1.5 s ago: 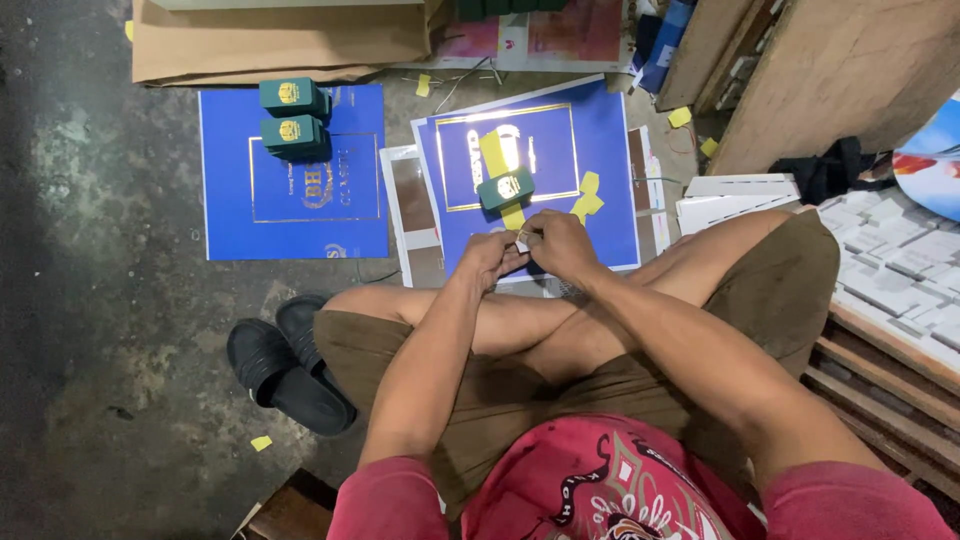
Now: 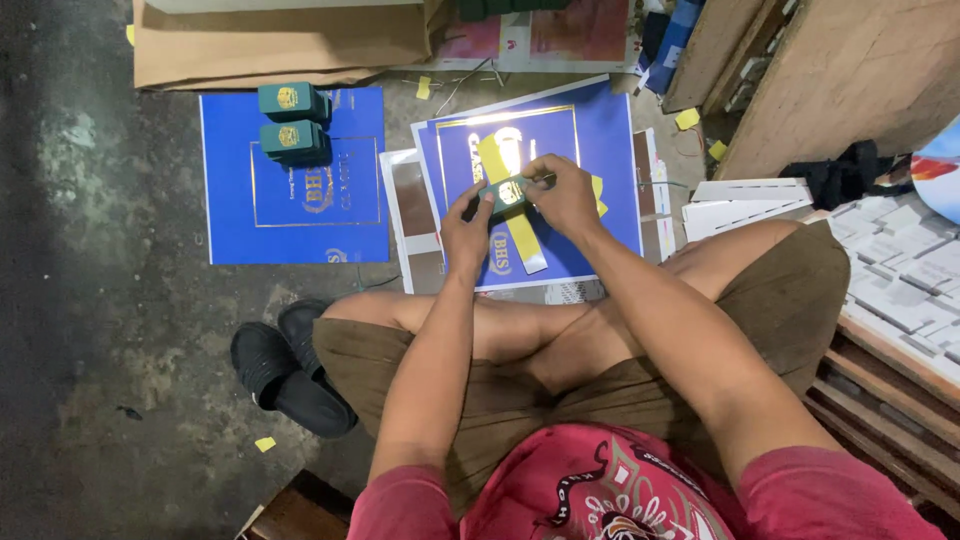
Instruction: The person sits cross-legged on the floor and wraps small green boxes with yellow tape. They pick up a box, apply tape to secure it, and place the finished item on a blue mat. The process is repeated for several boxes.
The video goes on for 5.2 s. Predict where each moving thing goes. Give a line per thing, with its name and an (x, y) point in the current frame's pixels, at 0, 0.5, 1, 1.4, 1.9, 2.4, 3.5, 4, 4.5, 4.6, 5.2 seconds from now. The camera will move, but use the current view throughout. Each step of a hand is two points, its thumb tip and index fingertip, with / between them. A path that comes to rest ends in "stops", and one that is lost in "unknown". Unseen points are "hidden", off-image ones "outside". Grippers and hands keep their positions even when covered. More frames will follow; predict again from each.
left hand: (490, 193)/(482, 179) (497, 199)/(499, 184) (498, 196)/(501, 181) (496, 193)/(500, 178) (496, 190)/(488, 174) (500, 200)/(502, 188) (512, 206)/(506, 206) (514, 209)/(507, 209) (514, 209)/(507, 212) (514, 209)/(508, 212) (507, 213)/(509, 208)
right hand: (528, 190)/(526, 177) (514, 153)/(507, 140) (494, 152)/(491, 145) (496, 151)/(497, 151) (507, 184)/(506, 179) (515, 190)/(514, 192) (560, 244)/(549, 234) (541, 228)/(540, 229) (523, 206)/(521, 208) (527, 200)/(521, 205) (531, 196)/(521, 205)

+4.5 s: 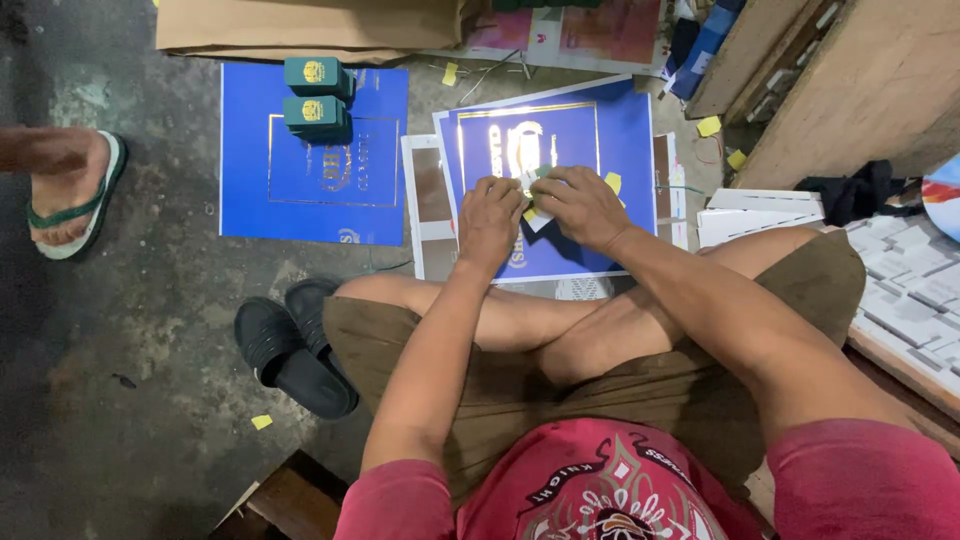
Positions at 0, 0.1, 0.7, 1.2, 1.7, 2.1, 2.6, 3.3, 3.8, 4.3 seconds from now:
stack of small green boxes with gold emblem: (534, 185) (532, 183) (538, 186) (534, 189) (535, 189) (531, 186) (526, 184) (529, 182) (531, 186) outside
yellow and white tape strip: (533, 206) (532, 202) (534, 199) (529, 186) (531, 186) (528, 184) (523, 184) (521, 190) (527, 179) outside
left hand: (530, 200)/(522, 203) (530, 201)/(523, 203) (522, 204)/(525, 199) (525, 201)/(524, 201) (527, 196)/(522, 202) (520, 192)/(519, 197) (515, 194)/(509, 193) (513, 212)/(510, 186) (510, 197)/(525, 157) (432, 167)/(407, 146)
right hand: (540, 197)/(537, 199) (545, 192)/(537, 196) (548, 188)/(537, 196) (539, 192)/(541, 189) (538, 186)/(541, 177) (533, 180)/(536, 174) (530, 179)/(536, 167) (525, 186)/(533, 159) (536, 184)/(538, 164) outside

